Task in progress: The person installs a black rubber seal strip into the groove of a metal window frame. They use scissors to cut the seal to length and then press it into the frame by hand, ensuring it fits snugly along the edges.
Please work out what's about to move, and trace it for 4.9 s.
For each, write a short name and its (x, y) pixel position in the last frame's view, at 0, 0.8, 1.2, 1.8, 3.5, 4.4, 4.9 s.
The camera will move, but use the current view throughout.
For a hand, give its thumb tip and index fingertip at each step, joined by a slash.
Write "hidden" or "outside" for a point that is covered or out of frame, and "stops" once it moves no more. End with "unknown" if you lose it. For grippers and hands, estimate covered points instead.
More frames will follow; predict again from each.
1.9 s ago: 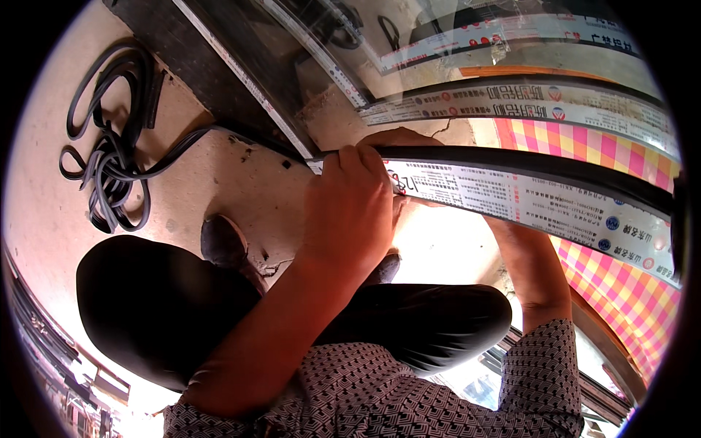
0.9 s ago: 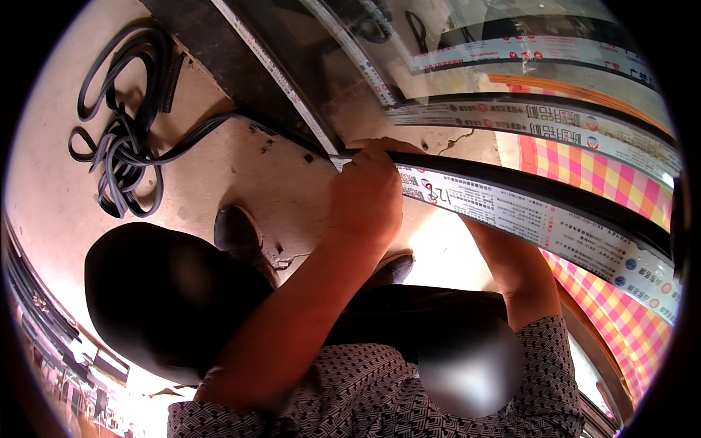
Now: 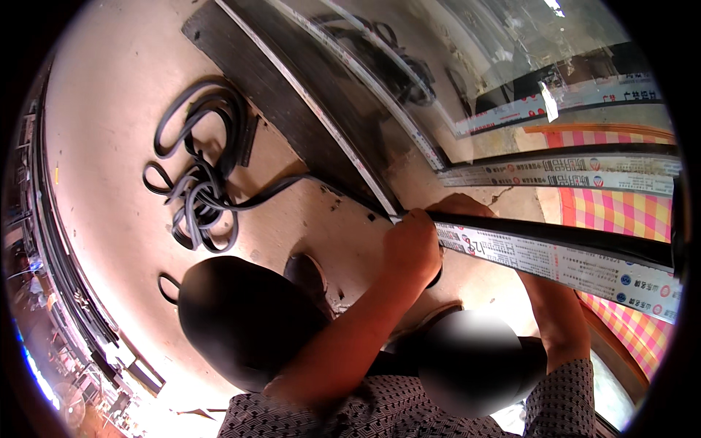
long coiled black rubber seal: (202, 192) (202, 192) (202, 192) (202, 192) (202, 192) (297, 226) (242, 200)
black-handled scissors: (435, 274) (435, 274) (435, 274) (435, 274) (420, 260) (425, 268) (425, 271)
left hand: (434, 244)/(420, 224) (430, 243)/(412, 226) (428, 242)/(415, 225) (440, 246)/(419, 224) (300, 177)/(295, 156) (308, 232)/(303, 222) (261, 213)/(260, 200)
right hand: (446, 228)/(437, 215) (486, 239)/(475, 210) (574, 253)/(567, 213) (589, 315)/(602, 235) (414, 263)/(431, 260) (420, 272)/(438, 270) (419, 281)/(437, 274)

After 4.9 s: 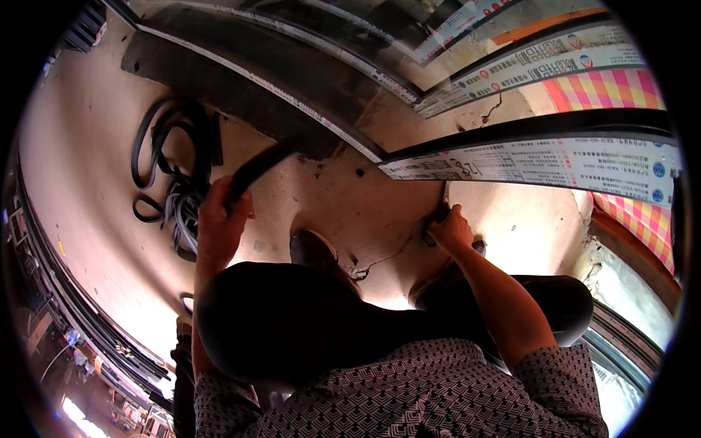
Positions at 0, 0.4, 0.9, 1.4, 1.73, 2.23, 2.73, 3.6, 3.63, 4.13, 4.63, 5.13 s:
long coiled black rubber seal: (235, 188) (255, 158) (283, 148) (304, 113) (306, 125) (183, 192) hidden hidden hidden hidden hidden hidden
black-handled scissors: (440, 214) (441, 212) (450, 216) (453, 211) (474, 214) (524, 284) hidden hidden hidden hidden hidden hidden
left hand: (249, 195)/(246, 183) (265, 169)/(263, 162) (293, 156)/(288, 150) (295, 126)/(299, 142) (292, 147)/(291, 168) (111, 291)/(60, 94) unknown
right hand: (436, 225)/(454, 215) (431, 222)/(451, 220) (439, 220)/(455, 220) (448, 202)/(456, 211) (473, 195)/(472, 209) (493, 263)/(498, 279) unknown

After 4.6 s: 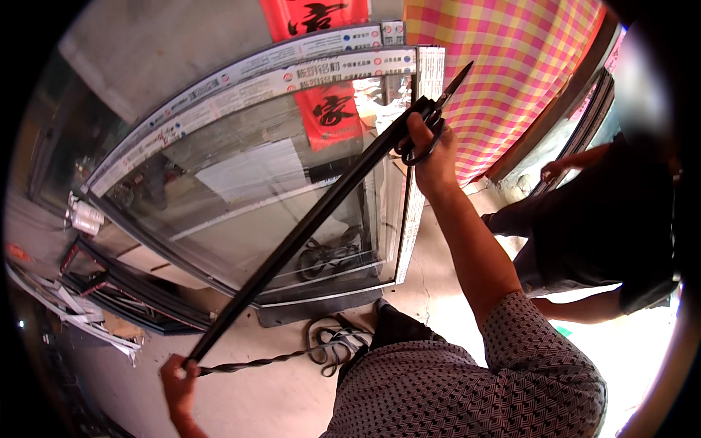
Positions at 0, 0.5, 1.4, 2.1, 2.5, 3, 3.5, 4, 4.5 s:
long coiled black rubber seal: (307, 228) (257, 218) (151, 236) (203, 152) (193, 152) (188, 173) (186, 159) (185, 160) (158, 255)
black-handled scissors: (435, 112) (430, 133) (404, 132) (417, 94) (431, 88) (483, 103) (473, 103) (470, 104) (383, 270)
left hand: (193, 362)/(187, 369) (160, 329)/(154, 332) (118, 293)/(116, 301) (112, 221)/(110, 227) (109, 230)/(105, 237) (107, 218)/(104, 222) (104, 206)/(102, 207) (104, 203)/(102, 207) (183, 273)/(183, 278)
right hand: (412, 115)/(410, 122) (418, 121)/(416, 131) (387, 125)/(385, 137) (400, 86)/(399, 89) (417, 79)/(417, 81) (479, 96)/(478, 89) (473, 93)/(473, 88) (469, 97)/(472, 88) (377, 260)/(384, 260)

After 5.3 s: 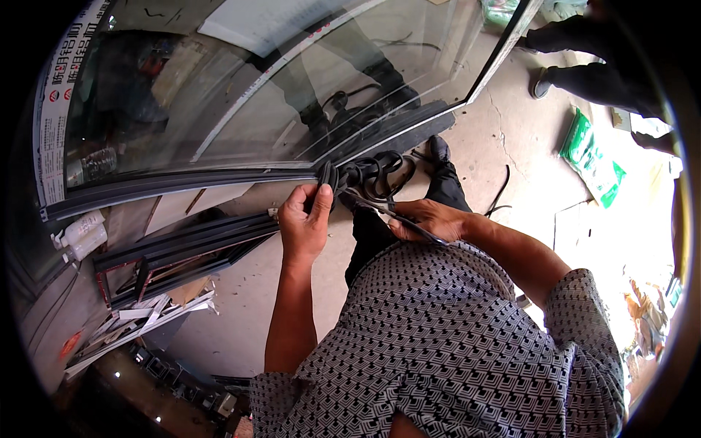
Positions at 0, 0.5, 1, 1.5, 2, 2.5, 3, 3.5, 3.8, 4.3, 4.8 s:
long coiled black rubber seal: (328, 177) (352, 177) (369, 172) (366, 173) (378, 175) (370, 198) stops
thin black rubber strip: hidden hidden hidden hidden hidden (384, 181) (374, 180) (372, 168) (352, 181) (382, 194) (365, 185)
black-handled scissors: (392, 215) (400, 215) (413, 214) (412, 216) (425, 212) (443, 180) (520, 153) (544, 139) (580, 126) (646, 148) hidden
left hand: (327, 186)/(326, 195) (350, 187)/(346, 196) (369, 183)/(360, 189) (378, 210)/(365, 161) (381, 189)/(397, 164) (395, 185)/(398, 170) (391, 181)/(390, 170) (397, 168)/(389, 157) (383, 168)/(379, 163) (393, 209)/(398, 187) (376, 195)/(373, 182)
right hand: (394, 228)/(398, 227) (391, 225)/(401, 229) (400, 219)/(411, 228) (402, 229)/(410, 232) (414, 225)/(420, 224) (423, 193)/(428, 194) (504, 151)/(515, 166) (530, 135)/(539, 148) (565, 115)/(573, 123) (505, 137)/(511, 116) (388, 192)/(390, 186)

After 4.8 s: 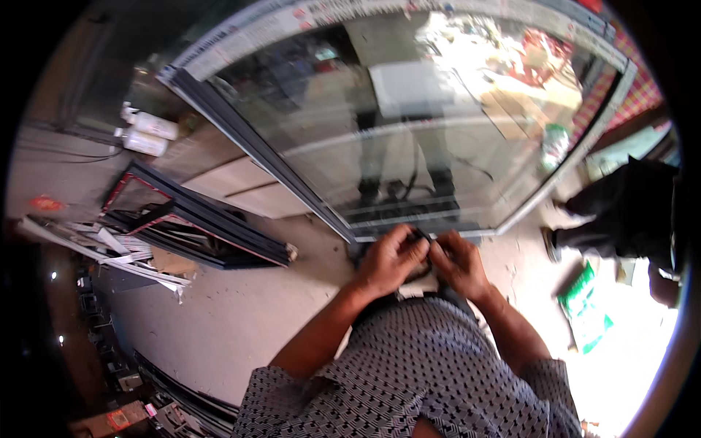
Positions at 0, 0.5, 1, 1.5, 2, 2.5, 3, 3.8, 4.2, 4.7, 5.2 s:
thin black rubber strip: (418, 238) (405, 240) (399, 243) (384, 262) (314, 241) (281, 272) (264, 284) (235, 293) (216, 284) (142, 259) (231, 187)
thin black rubber strip: hidden hidden hidden (450, 234) (499, 217) (522, 239) (534, 228) (556, 245) (563, 226) (628, 195) (585, 210)
left hand: (426, 245)/(424, 239) (414, 246)/(403, 243) (406, 253)/(396, 248) (378, 261)/(374, 259) (221, 261)/(229, 259) (156, 293)/(166, 292) (148, 324)/(146, 322) (97, 322)/(105, 325) (76, 337)/(82, 341) (92, 270)/(82, 263) (117, 132)/(124, 128)
right hand: (432, 249)/(433, 248) (419, 242)/(421, 244) (409, 240)/(410, 248) (489, 194)/(481, 205) (585, 205)/(579, 208) (625, 210)/(621, 209) (652, 214)/(648, 210) unknown

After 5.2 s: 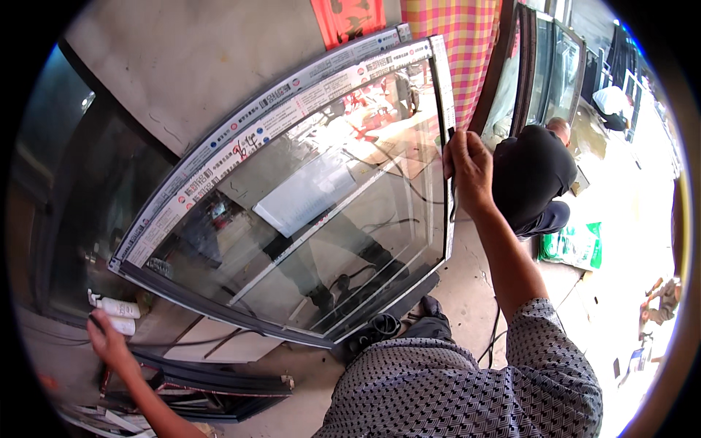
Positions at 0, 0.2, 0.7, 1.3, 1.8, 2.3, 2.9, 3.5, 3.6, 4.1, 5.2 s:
thin black rubber strip: (197, 342) (214, 303) (241, 286) (233, 286) (254, 311) (189, 306) (209, 355) (251, 416) (252, 416) (267, 419) hidden
thin black rubber strip: (452, 197) (440, 202) (436, 231) (497, 115) (472, 19) (447, 59) (210, 275) (224, 394) (226, 396) (240, 379) (240, 403)
metal window frame with glass: (312, 203) (312, 203) (329, 189) (358, 176) (372, 193) (344, 248) (315, 309) (276, 334) (277, 335) (270, 331) (325, 385)
left hand: (96, 316)/(100, 313) (132, 241)/(130, 236) (172, 200)/(162, 200) (156, 233)/(150, 235) (154, 276)/(146, 273) (179, 309)/(163, 303) (215, 328)/(181, 327) (232, 358)/(199, 356) (235, 363)/(204, 359) (245, 370)/(202, 373) (270, 431)/(246, 418)
right hand: (456, 133)/(447, 150) (439, 137)/(433, 155) (457, 150)/(451, 166) (514, 57)/(503, 68) outside outside (207, 269)/(224, 266) (177, 369)/(182, 369) (179, 368)/(185, 369) (173, 365)/(184, 366) (218, 418)/(211, 428)

